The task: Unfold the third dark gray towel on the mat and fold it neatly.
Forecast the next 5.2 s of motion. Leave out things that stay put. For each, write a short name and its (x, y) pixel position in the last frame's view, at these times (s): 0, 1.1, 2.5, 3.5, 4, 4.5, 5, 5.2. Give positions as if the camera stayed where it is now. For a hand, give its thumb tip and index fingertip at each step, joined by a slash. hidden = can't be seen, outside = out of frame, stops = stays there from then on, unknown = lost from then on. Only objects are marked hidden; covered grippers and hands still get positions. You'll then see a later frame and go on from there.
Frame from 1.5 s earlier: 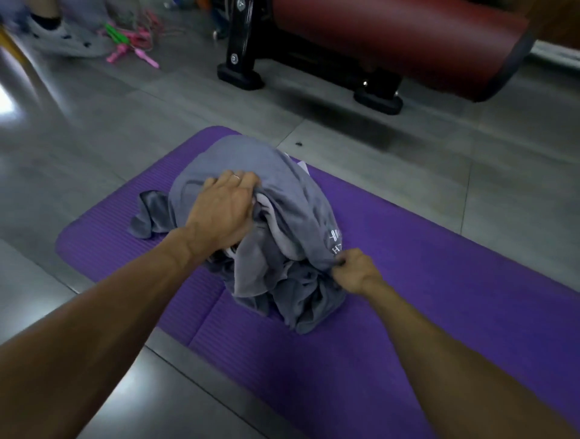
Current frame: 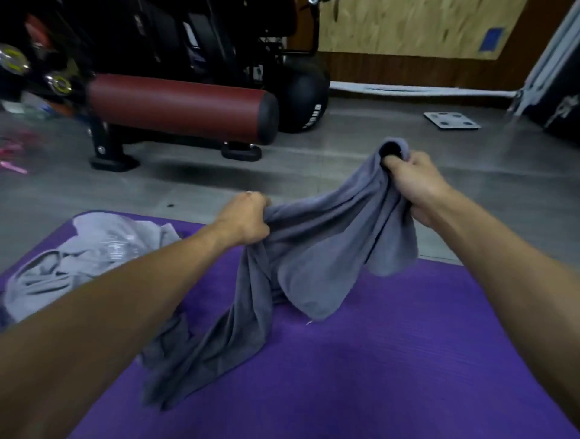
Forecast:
dark gray towel with white logo: (295, 249) (394, 330) (504, 371) (479, 351) (423, 375) (456, 362) (429, 358) (372, 337)
left hand: (259, 226)/(264, 221) (491, 425)/(504, 378) (556, 347)/(549, 316) (401, 375)/(390, 362) (312, 325)/(301, 315) (351, 325)/(352, 317) (329, 330)/(319, 322) (261, 331)/(252, 331)
right hand: (386, 159)/(377, 167) (556, 437)/outside outside (465, 391)/(465, 393) (315, 302)/(318, 296) (396, 285)/(394, 279) (356, 267)/(360, 273) (320, 238)/(323, 245)

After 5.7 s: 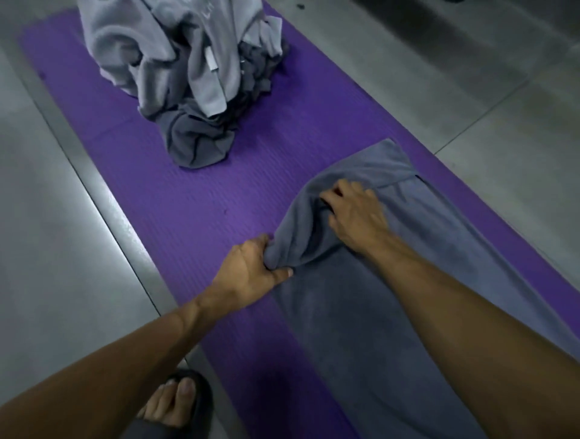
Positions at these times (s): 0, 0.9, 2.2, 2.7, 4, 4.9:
dark gray towel with white logo: (385, 335) (331, 293) (299, 260) (329, 246) (330, 263) (411, 340)
left hand: (290, 269)/(275, 254) (204, 230)/(196, 210) (178, 204)/(172, 188) (268, 213)/(261, 179) (333, 151)/(341, 132) (445, 295)/(465, 267)
right hand: (331, 209)/(327, 196) (319, 155)/(312, 152) (289, 139)/(282, 125) (347, 118)/(343, 119) (386, 169)/(393, 162) (489, 342)/(500, 309)

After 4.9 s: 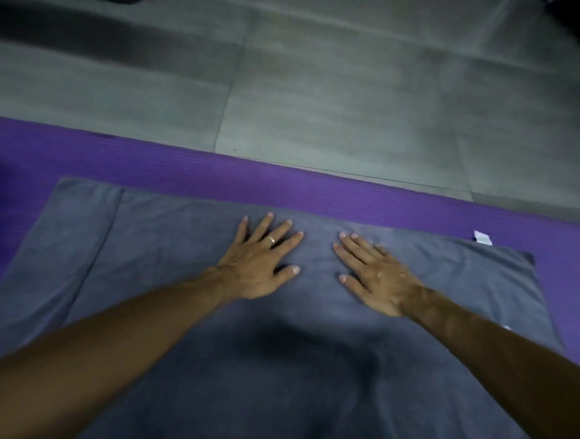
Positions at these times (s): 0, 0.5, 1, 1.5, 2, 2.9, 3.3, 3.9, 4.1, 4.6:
dark gray towel with white logo: (304, 321) (370, 344) (386, 347) (321, 343) (299, 356) (356, 350) (361, 351) (375, 332) (374, 335) (422, 335)
left hand: (296, 267)/(298, 227) (412, 268)/(398, 234) (440, 273)/(419, 234) (423, 361)/(397, 317) outside outside/(513, 415) (493, 408)/(476, 347) (494, 364)/(459, 304) (489, 363)/(454, 306) (560, 379)/outside
right hand: (344, 275)/(340, 237) (476, 266)/(471, 243) (496, 258)/(496, 239) (457, 347)/(448, 313) outside outside outside/(556, 407) (525, 306)/(524, 280) (512, 276)/(507, 248) outside/(566, 300)

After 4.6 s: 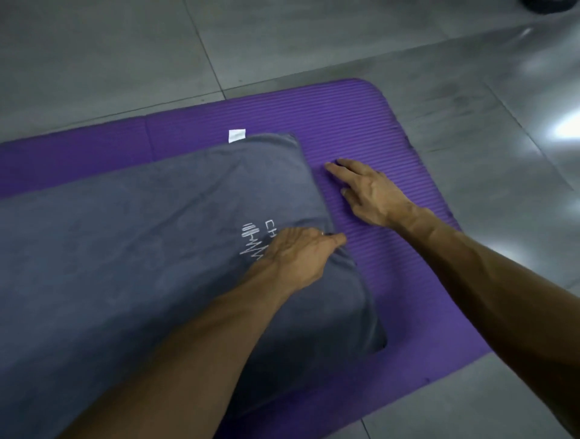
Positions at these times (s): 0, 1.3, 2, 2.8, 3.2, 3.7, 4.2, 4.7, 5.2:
dark gray towel with white logo: (150, 276) outside outside outside outside outside outside outside outside
left hand: (317, 247)/(343, 234) outside outside outside outside outside outside outside outside
right hand: (347, 191)/(329, 165) outside outside outside outside outside outside (48, 270)/outside outside

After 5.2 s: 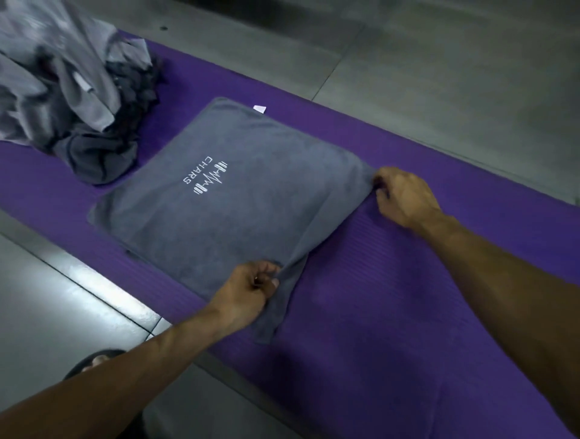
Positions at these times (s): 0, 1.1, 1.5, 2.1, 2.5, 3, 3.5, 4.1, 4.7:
dark gray towel with white logo: (240, 208) (277, 219) (248, 218) (244, 215) (247, 212) (253, 206) (245, 206) (280, 213) (283, 204)
left hand: (272, 278)/(283, 281) (313, 258)/(316, 272) (203, 214)/(202, 222) (174, 201)/(171, 205) (184, 200)/(194, 184) (227, 218)/(218, 181) (268, 235)/(247, 196) (262, 291)/(272, 253) (237, 233)/(238, 241)
right hand: (384, 190)/(377, 182) (448, 192)/(436, 188) (330, 143)/(334, 141) (258, 121)/(262, 115) (256, 132)/(255, 102) (255, 138)/(261, 115) (312, 162)/(319, 140) (382, 208)/(398, 199) (345, 240)/(325, 218)

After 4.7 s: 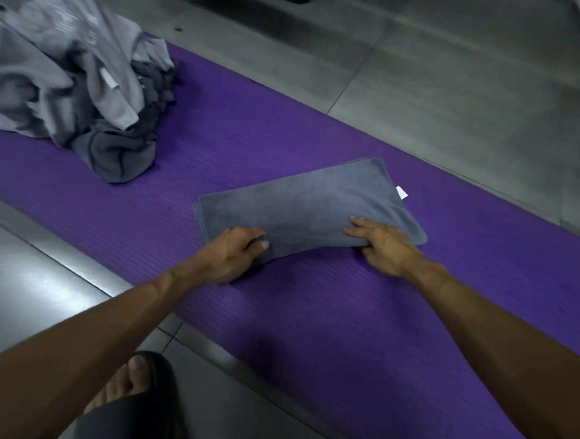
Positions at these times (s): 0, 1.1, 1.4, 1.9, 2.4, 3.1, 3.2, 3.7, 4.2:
dark gray towel with white logo: (308, 213) (302, 225) (310, 221) (311, 221) (296, 220) (299, 214) (312, 217) (359, 229) (358, 229)
left hand: (266, 240)/(265, 247) (243, 203)/(242, 200) (286, 235)/(287, 210) (286, 237)/(268, 201) (233, 270)/(248, 230) (259, 198)/(263, 184) (285, 217)/(292, 204) (333, 249)/(327, 223) (329, 259)/(349, 245)
right hand: (363, 249)/(343, 228) (360, 187)/(358, 186) (347, 193)/(350, 180) (379, 200)/(388, 179) (309, 224)/(319, 208) (297, 207)/(293, 204) (316, 217)/(311, 210) (390, 200)/(391, 197) (382, 202)/(397, 203)

